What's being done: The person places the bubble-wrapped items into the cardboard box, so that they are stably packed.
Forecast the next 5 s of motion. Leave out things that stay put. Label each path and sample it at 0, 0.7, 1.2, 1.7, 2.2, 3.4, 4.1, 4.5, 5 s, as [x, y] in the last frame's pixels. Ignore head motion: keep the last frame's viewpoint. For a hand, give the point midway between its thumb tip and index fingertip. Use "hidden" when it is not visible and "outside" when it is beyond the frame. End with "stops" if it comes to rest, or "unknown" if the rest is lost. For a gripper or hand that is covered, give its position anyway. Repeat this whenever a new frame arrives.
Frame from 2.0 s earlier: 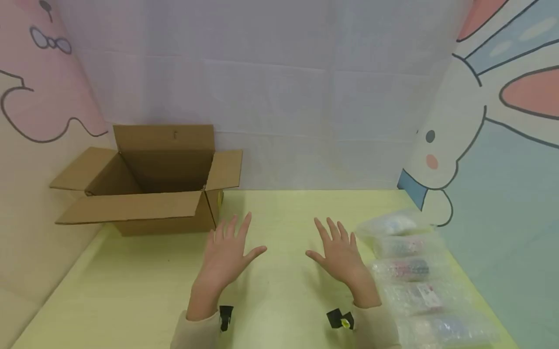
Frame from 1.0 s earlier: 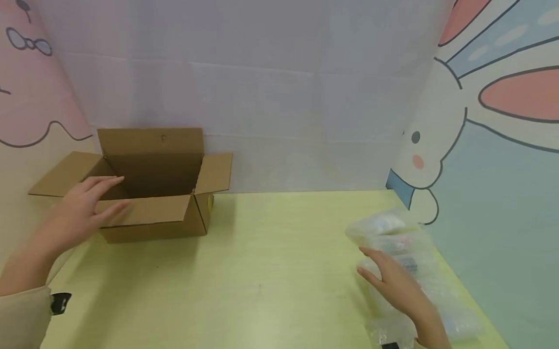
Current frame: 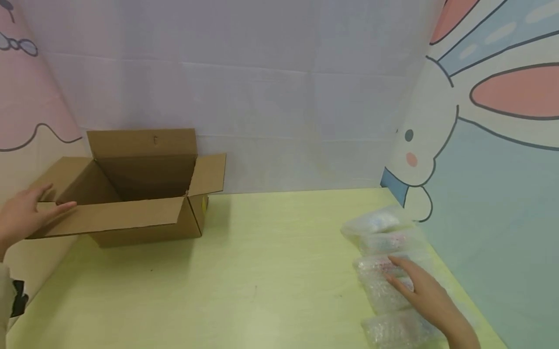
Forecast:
open cardboard box: [140, 193] [140, 194] [139, 193] [150, 193] [165, 194] [200, 212] [225, 224] [239, 230] [248, 234]
left hand: [58, 191] [69, 197] [72, 198] [83, 199] [105, 201] [145, 219] [170, 233] [183, 239] [194, 243]
right hand: [384, 269] [413, 305] [418, 319] [415, 321] [416, 324] [416, 322] [415, 320] [416, 324] [418, 325]

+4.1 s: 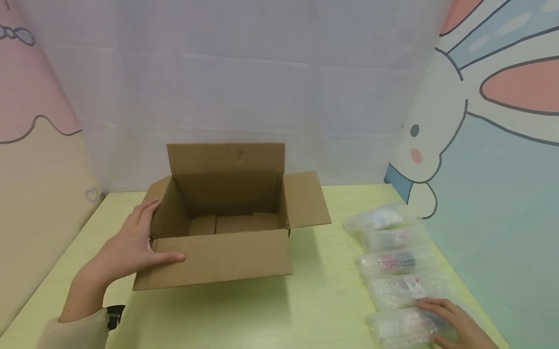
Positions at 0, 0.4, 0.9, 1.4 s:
open cardboard box: [224, 219] [238, 226] [248, 231] [248, 230]
bubble-wrapped blue and white item: [418, 326] [418, 326] [416, 326] [418, 297]
left hand: [169, 228] [182, 234] [193, 238] [193, 237]
right hand: [416, 319] [417, 323] [420, 324] [424, 303]

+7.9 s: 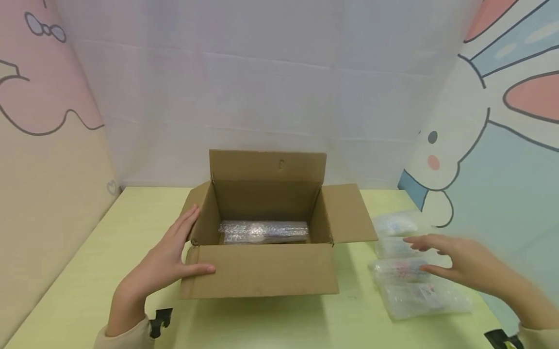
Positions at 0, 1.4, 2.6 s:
bubble-wrapped item with white label: [423, 299] [418, 304] [415, 196]
right hand: [411, 257] [420, 307] [420, 204]

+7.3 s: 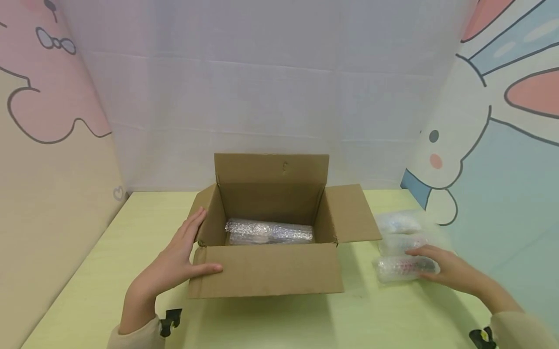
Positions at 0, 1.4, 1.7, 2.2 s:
bubble-wrapped red and black item: [412, 268] [431, 213] [401, 186] [319, 180]
right hand: [410, 265] [438, 215] [417, 188] [334, 181]

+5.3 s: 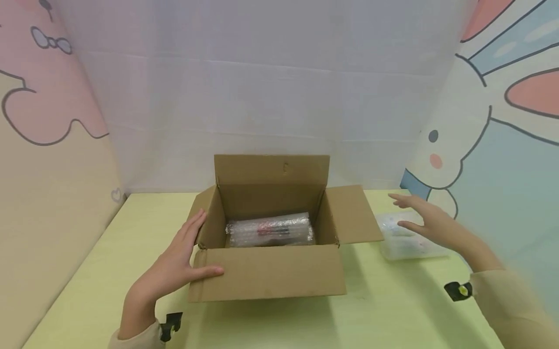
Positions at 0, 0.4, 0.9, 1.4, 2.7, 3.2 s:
small bubble-wrapped pastel item: [413, 248] [413, 248] [412, 248] [408, 246] [411, 188] [346, 176]
right hand: [394, 212] [406, 239] [410, 248] [409, 244] [410, 189] [347, 176]

